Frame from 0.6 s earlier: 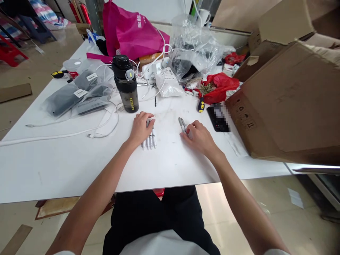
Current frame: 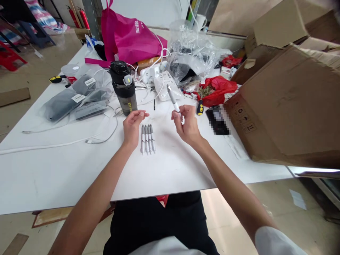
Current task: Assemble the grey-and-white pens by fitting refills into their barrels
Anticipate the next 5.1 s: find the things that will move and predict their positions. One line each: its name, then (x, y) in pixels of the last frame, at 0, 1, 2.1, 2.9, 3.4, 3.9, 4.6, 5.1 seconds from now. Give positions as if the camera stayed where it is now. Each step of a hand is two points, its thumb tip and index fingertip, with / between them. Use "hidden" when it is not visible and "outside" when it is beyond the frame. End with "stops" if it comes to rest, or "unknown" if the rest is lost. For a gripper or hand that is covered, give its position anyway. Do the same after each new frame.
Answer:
grey-and-white pen: (174, 101) (159, 122) (159, 124) (154, 122) (153, 121) (151, 120) (158, 122) (160, 123)
left hand: (144, 112)/(145, 113) (159, 119)/(158, 114) (157, 118)/(155, 121) (148, 111)/(144, 118) (147, 110)/(145, 117) (140, 108)/(139, 115) (162, 123)/(159, 121) (161, 123)/(158, 118)
right hand: (174, 115)/(178, 114) (161, 128)/(163, 131) (160, 128)/(163, 128) (160, 127)/(159, 125) (162, 126)/(159, 126) (162, 126)/(161, 125) stops

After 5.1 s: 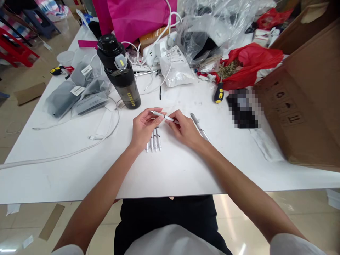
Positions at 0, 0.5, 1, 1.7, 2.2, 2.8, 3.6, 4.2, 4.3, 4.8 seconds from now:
grey-and-white pen: (164, 116) (164, 116) (162, 115) (186, 112) (203, 113) (202, 115) (157, 134) (160, 136) stops
left hand: (165, 117)/(162, 110) (164, 116)/(161, 110) (163, 115)/(159, 110) (163, 113)/(162, 114) (157, 109)/(156, 112) (154, 109)/(153, 111) (152, 115)/(154, 111) (159, 120)/(161, 116) stops
right hand: (167, 121)/(168, 120) (166, 121)/(169, 120) (168, 118)/(168, 123) (201, 89)/(191, 104) (225, 85)/(210, 110) (219, 87)/(208, 109) (158, 140)/(158, 132) (166, 136)/(161, 131) (165, 136)/(162, 131) (168, 136)/(161, 131)

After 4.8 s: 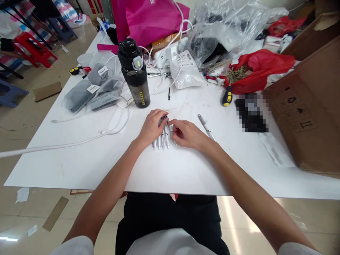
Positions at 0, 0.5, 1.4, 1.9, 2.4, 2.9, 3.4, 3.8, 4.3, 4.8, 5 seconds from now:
grey-and-white pen: (206, 127) (206, 127) (205, 124) (204, 122) (171, 111) (172, 118) (173, 114) (174, 116) (175, 116) (167, 111) (166, 111)
left hand: (167, 119)/(170, 116) (168, 119)/(171, 116) (168, 118)/(170, 116) (163, 110)/(164, 112) (167, 109)/(172, 101) (175, 114)/(174, 110) (172, 111)/(169, 114) (172, 109)/(166, 117) (171, 107)/(164, 116) (157, 99)/(156, 109) (154, 99)/(154, 107)
right hand: (175, 134)/(169, 130) (171, 136)/(172, 135) (182, 119)/(185, 117) (205, 125)/(211, 128) (174, 116)/(175, 119) (175, 124)/(176, 125) (179, 119)/(175, 119) (177, 121)/(178, 119) (178, 120)/(180, 119) (182, 116)/(177, 117) (182, 117)/(178, 118)

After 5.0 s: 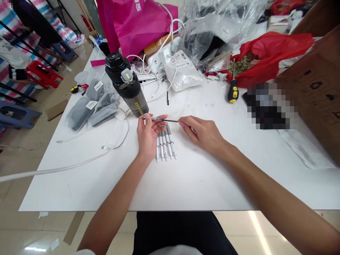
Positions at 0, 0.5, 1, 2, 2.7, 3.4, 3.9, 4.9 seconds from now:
grey-and-white pen: (165, 120) (168, 121) (174, 125) (175, 125) (174, 124) (176, 125) (172, 124) (170, 122)
left hand: (150, 111)/(152, 118) (148, 110)/(150, 116) (172, 119)/(171, 121) (179, 127)/(175, 123) (177, 126)/(174, 122) (176, 124)/(174, 123) (175, 123)/(171, 121) (173, 122)/(171, 121)
right hand: (183, 124)/(179, 125) (181, 126)/(181, 121) (179, 131)/(182, 129) (180, 129)/(180, 129) (181, 128)/(179, 129) (179, 129)/(180, 129) (179, 127)/(180, 131) (184, 118)/(187, 133)

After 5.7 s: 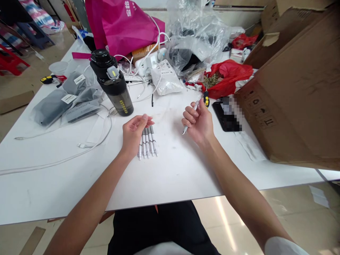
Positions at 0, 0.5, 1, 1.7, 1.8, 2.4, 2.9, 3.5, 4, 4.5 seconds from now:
grey-and-white pen: (191, 118) (196, 119) (186, 119) (161, 143) (160, 145) (160, 145) (158, 142) (158, 139) stops
left hand: (148, 114)/(152, 120) (146, 114)/(150, 121) (144, 114)/(147, 120) (153, 126)/(156, 122) (153, 128)/(157, 124) (154, 129)/(159, 126) (152, 124)/(157, 123) (127, 106)/(135, 116) (127, 104)/(131, 119) (129, 105)/(132, 120)
right hand: (202, 92)/(197, 107) (209, 97)/(204, 113) (201, 91)/(195, 112) (150, 155)/(152, 143) (151, 160)/(152, 144) (150, 157)/(151, 144) (154, 143)/(158, 142) (171, 115)/(178, 127) (181, 107)/(192, 120) (180, 107)/(191, 120)

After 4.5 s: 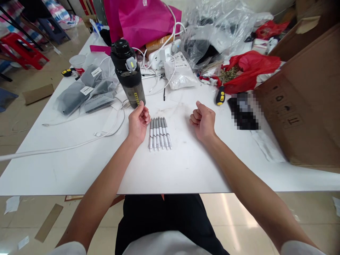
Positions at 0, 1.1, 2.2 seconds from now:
grey-and-white pen: (151, 135) (151, 135) (149, 122)
left hand: (143, 97)/(145, 112) (156, 105)/(149, 119) (149, 98)/(147, 107)

